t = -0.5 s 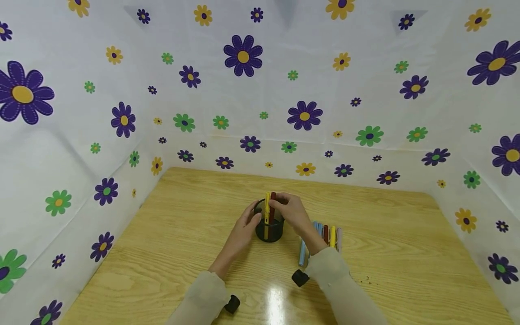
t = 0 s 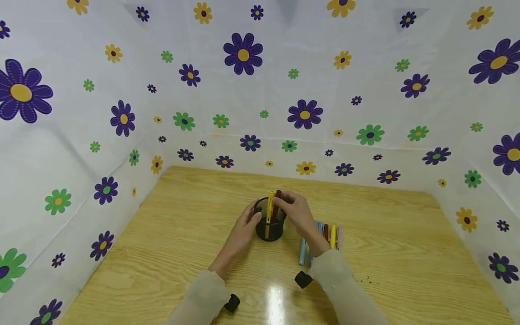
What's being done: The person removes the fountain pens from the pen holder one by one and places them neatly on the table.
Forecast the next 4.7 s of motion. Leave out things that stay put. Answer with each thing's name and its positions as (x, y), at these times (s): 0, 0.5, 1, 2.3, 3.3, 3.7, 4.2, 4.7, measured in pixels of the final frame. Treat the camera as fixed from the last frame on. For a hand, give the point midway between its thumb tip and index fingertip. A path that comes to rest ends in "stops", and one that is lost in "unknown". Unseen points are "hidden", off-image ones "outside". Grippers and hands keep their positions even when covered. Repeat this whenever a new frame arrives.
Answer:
dark red fountain pen: (275, 211) (278, 208) (287, 202) (336, 206) (369, 224) (374, 234) (367, 240) (360, 245)
right hand: (274, 196) (283, 193) (296, 190) (344, 196) (375, 209) (377, 215) (368, 222) (360, 225)

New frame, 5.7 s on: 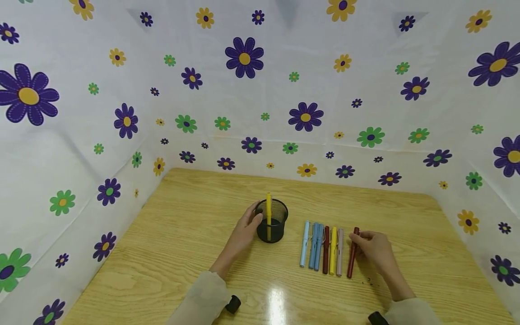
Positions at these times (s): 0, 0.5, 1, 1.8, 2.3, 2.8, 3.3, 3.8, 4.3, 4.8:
right hand: (351, 234) (349, 236) (348, 236) (352, 224) (337, 209) (314, 198) (292, 194) (278, 196) (268, 198) (275, 197)

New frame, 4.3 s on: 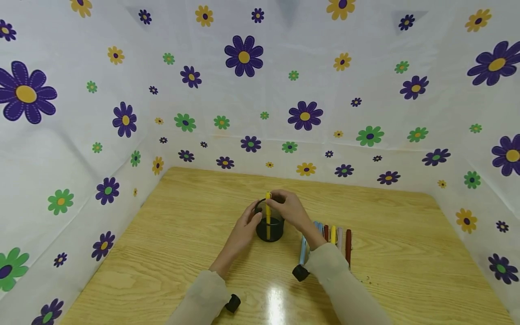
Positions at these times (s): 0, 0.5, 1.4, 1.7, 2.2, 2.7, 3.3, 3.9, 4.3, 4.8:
yellow fountain pen: (268, 216) (273, 213) (289, 204) (299, 202) (313, 202) (327, 207) (349, 215) (371, 225) (378, 232) (379, 238)
right hand: (268, 197) (274, 196) (302, 193) (312, 193) (326, 193) (339, 197) (359, 204) (379, 210) (382, 214) (380, 218)

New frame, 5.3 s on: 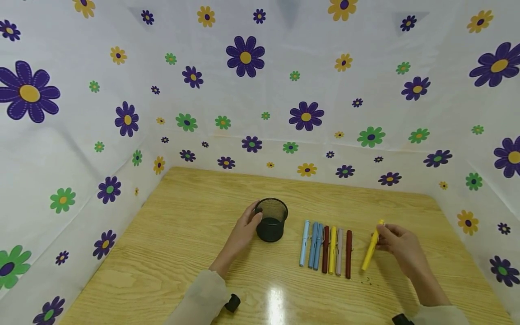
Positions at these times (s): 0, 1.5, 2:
yellow fountain pen: (372, 246) (361, 257) (357, 257)
right hand: (375, 224) (361, 236) (359, 237)

